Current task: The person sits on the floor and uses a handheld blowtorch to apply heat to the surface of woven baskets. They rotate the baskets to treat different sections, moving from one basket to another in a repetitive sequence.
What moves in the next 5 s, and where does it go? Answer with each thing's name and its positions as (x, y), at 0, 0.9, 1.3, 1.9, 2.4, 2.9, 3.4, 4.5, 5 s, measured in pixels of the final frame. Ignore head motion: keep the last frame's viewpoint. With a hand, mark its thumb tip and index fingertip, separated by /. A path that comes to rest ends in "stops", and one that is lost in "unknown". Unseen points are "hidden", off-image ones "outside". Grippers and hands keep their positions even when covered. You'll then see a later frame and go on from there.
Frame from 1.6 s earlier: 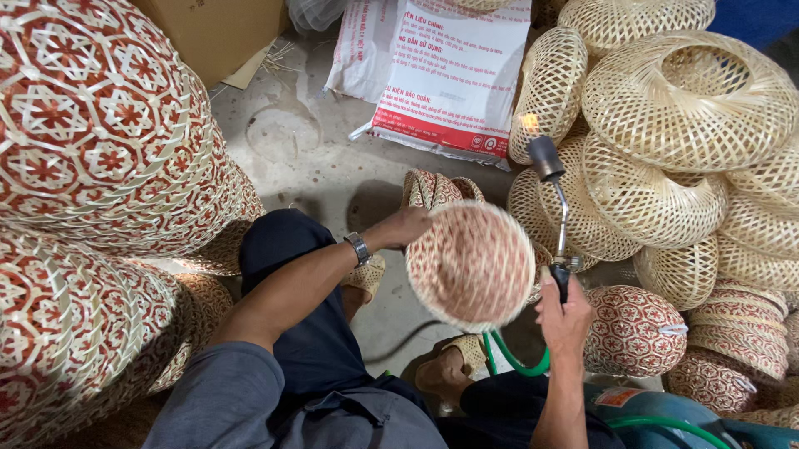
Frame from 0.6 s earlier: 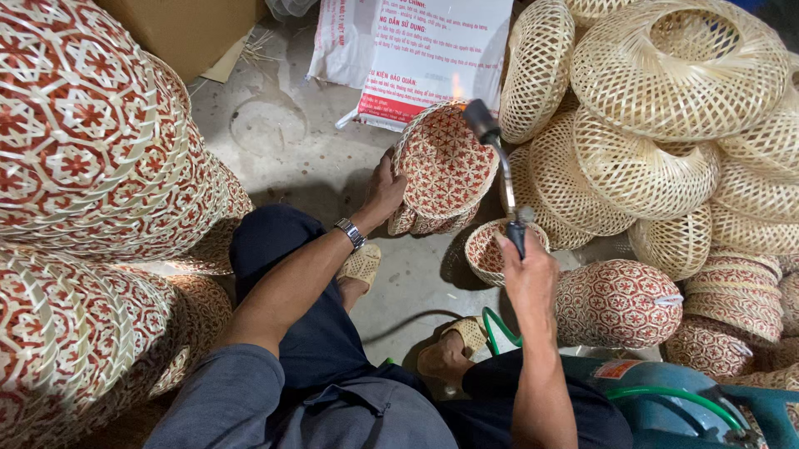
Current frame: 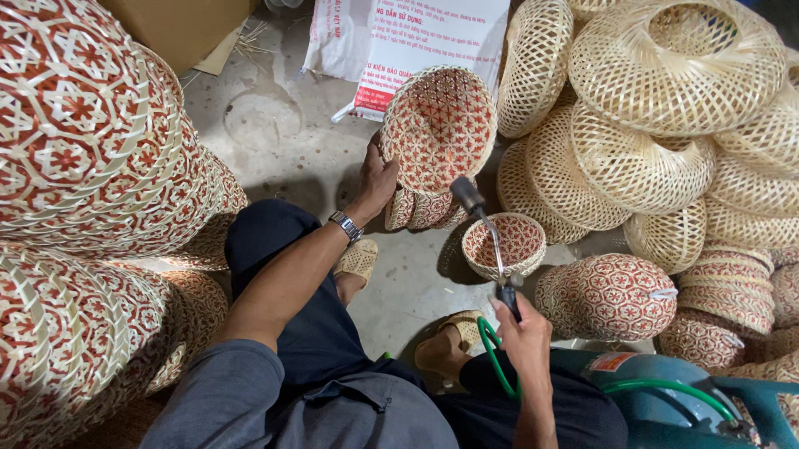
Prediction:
gas blowtorch with green hose: (496, 249) (566, 185) (579, 182) (491, 212) (512, 198) (501, 201) (473, 226) (525, 227) (518, 238)
small red-patterned woven basket: (438, 130) (472, 150) (477, 213) (460, 177) (434, 156) (444, 144) (431, 123) (424, 118) (421, 128)
left hand: (395, 159)/(383, 134) (432, 197)/(433, 176) (431, 195)/(439, 178) (416, 183)/(420, 177) (399, 170)/(392, 161) (404, 171)/(400, 148) (397, 162)/(384, 163) (379, 138)/(383, 126) (374, 134)/(377, 126)
right hand: (494, 302)/(495, 298) (513, 223)/(522, 232) (529, 233)/(539, 245) (485, 264)/(492, 265) (507, 257)/(512, 251) (499, 253)/(501, 247) (483, 279)/(491, 271) (521, 287)/(515, 289) (521, 292)/(517, 298)

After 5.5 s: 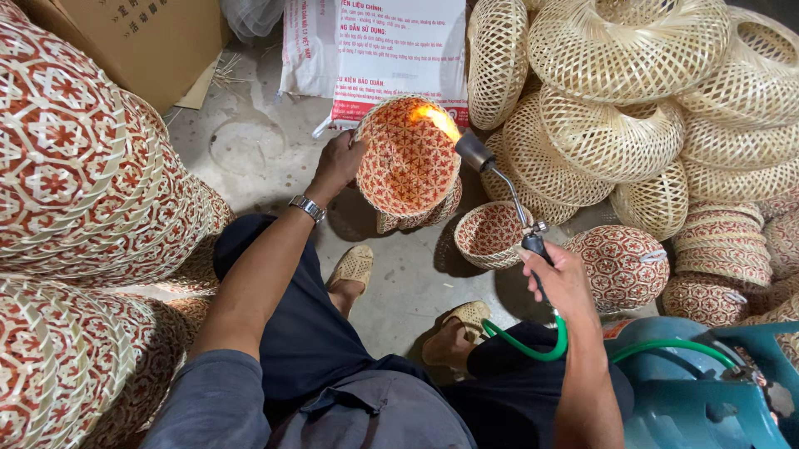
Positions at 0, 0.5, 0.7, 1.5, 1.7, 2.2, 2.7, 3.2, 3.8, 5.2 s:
gas blowtorch with green hose: (514, 200) (492, 200) (519, 197) (513, 219) (515, 213) (496, 217) (506, 205) (477, 219) (559, 204) (666, 240)
small red-patterned woven basket: (407, 156) (421, 171) (418, 193) (397, 146) (396, 138) (385, 117) (393, 125) (384, 137) (447, 195) (642, 266)
left hand: (364, 140)/(362, 138) (383, 172)/(387, 142) (394, 237)/(394, 193) (366, 130)/(371, 136) (343, 121)/(360, 115) (332, 113)/(350, 104) (361, 127)/(372, 132) (345, 128)/(358, 120) (408, 174)/(420, 168) (634, 304)/(652, 252)
right hand: (523, 254)/(521, 263) (498, 253)/(497, 255) (519, 258)/(516, 260) (522, 275)/(518, 284) (524, 274)/(521, 282) (506, 279)/(504, 292) (514, 260)/(511, 267) (494, 275)/(495, 288) (548, 268)/(542, 267) (631, 298)/(621, 301)

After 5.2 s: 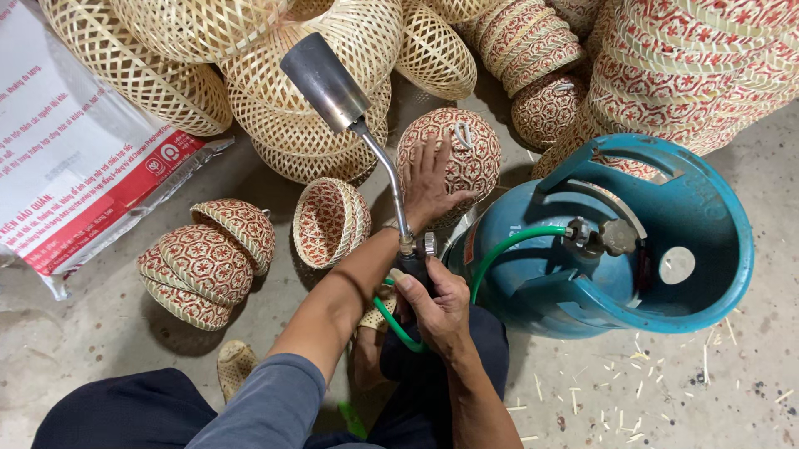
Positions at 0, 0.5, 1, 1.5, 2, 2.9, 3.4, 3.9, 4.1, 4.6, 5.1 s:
gas blowtorch with green hose: (392, 181) (426, 163) (360, 189) (264, 228) (276, 236) (210, 300) (202, 310) (192, 317) (190, 344) (212, 288) (172, 301)
small red-patterned woven basket: (326, 222) (326, 222) (313, 267) (255, 346) (195, 338) (48, 294) (41, 273) (37, 261) (34, 268) (49, 298) (77, 304)
small red-patterned woven basket: (351, 224) (351, 224) (320, 268) (222, 390) (174, 435) stops
left hand: (470, 196)/(445, 138) (392, 239)/(358, 204) (337, 282)/(337, 275) (269, 342)/(281, 324) (188, 393)/(188, 366) outside outside outside outside outside outside/(6, 358)
right hand: (400, 277)/(400, 281) (414, 265)/(413, 270) (360, 285)/(372, 283) (278, 316)/(310, 271) (307, 297)/(324, 292) (278, 344)/(282, 333) (267, 355)/(270, 347) (250, 370)/(256, 359) (251, 381)/(260, 367) (267, 330)/(281, 329) (235, 336)/(247, 329)

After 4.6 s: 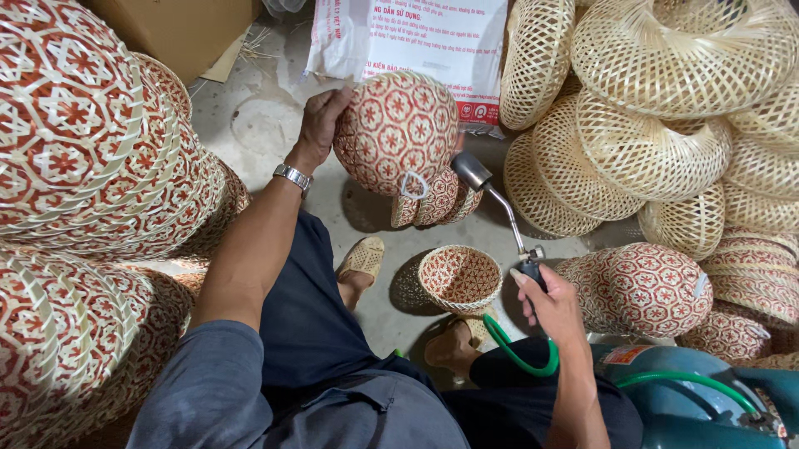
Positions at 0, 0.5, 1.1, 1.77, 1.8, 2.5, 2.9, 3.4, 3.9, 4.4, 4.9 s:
gas blowtorch with green hose: (512, 222) (498, 207) (487, 206) (509, 210) (505, 210) (458, 216) (485, 213) (505, 201) (513, 200) (507, 165) (502, 161)
small red-patterned woven basket: (396, 132) (401, 149) (395, 127) (390, 110) (390, 109) (371, 115) (381, 109) (402, 138) (398, 118) (419, 138) (424, 138)
left hand: (346, 88)/(355, 103) (384, 122)/(362, 140) (363, 109)/(372, 106) (341, 92)/(355, 92) (339, 91)/(354, 91) (327, 99)/(340, 92) (324, 90)/(343, 82) (407, 151)/(410, 140) (402, 186)/(402, 185) (412, 203)/(406, 202) (412, 207)/(408, 203)
right hand: (517, 277)/(517, 285) (512, 262)/(510, 264) (491, 263)/(496, 262) (514, 263)/(512, 267) (512, 265)/(511, 269) (472, 270)/(475, 264) (492, 270)/(492, 283) (516, 261)/(515, 264) (516, 256)/(519, 253) (504, 217)/(514, 227) (498, 218)/(510, 225)

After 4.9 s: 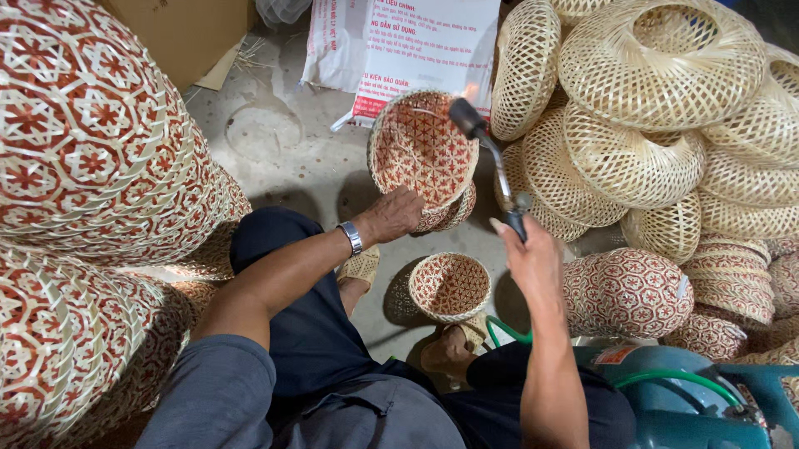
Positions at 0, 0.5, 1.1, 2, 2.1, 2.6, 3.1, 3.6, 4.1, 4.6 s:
gas blowtorch with green hose: (501, 172) (546, 179) (553, 180) (478, 231) (491, 221) (478, 230) (478, 228) (450, 221) (502, 231) (511, 231)
small red-patterned woven basket: (423, 150) (428, 164) (467, 257) (452, 210) (450, 206) (445, 174) (432, 154) (434, 152) (424, 135) (424, 155)
left hand: (411, 216)/(407, 212) (443, 230)/(439, 225) (450, 196)/(436, 159) (413, 196)/(413, 194) (414, 196)/(411, 194) (402, 188)/(399, 174) (397, 178)/(387, 163) (396, 185)/(386, 164) (392, 172)/(379, 151) (387, 165)/(373, 153)
right hand: (497, 226)/(508, 233) (499, 236)/(509, 246) (516, 243)/(532, 247) (489, 275)/(499, 276) (487, 268)/(498, 268) (479, 270)/(492, 272) (485, 274)/(498, 274) (462, 261)/(473, 256) (503, 279)/(513, 278) (514, 273)/(524, 275)

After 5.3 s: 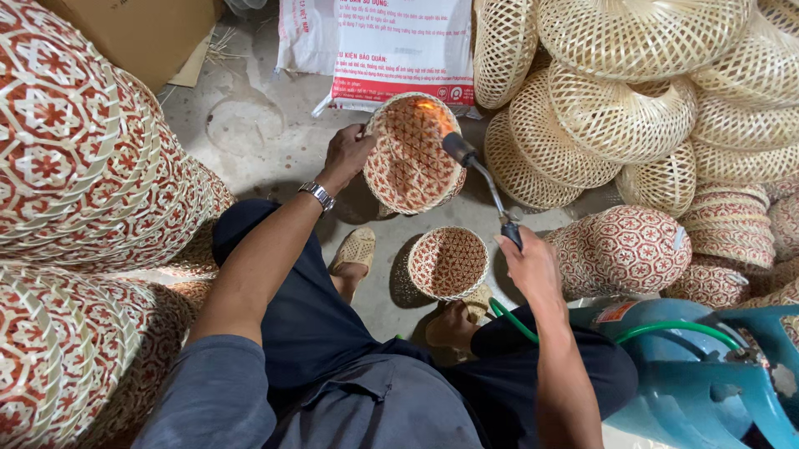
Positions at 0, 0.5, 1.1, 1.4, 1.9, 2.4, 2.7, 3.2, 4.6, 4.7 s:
gas blowtorch with green hose: (493, 193) (496, 211) (514, 220) (511, 219) (512, 213) (501, 216) (605, 192) (666, 231) (677, 235) (675, 235)
small red-patterned woven basket: (412, 152) (403, 157) (392, 159) (392, 152) (393, 148) (391, 128) (442, 164) (610, 221) (651, 259) (649, 259)
left hand: (376, 134)/(372, 137) (370, 130)/(367, 126) (377, 111)/(406, 97) (380, 122)/(396, 101) (371, 128)/(376, 120) (339, 120)/(344, 103) (392, 150)/(401, 138) (562, 191)/(575, 181) (653, 266)/(650, 220) (626, 241)/(612, 215)
right hand: (500, 241)/(508, 243) (505, 259)/(510, 262) (531, 262)/(532, 280) (526, 262)/(524, 275) (525, 255)/(518, 263) (521, 267)/(516, 276) (578, 255)/(569, 261) (618, 288)/(607, 288) (631, 290)/(627, 278) (630, 291)/(624, 278)

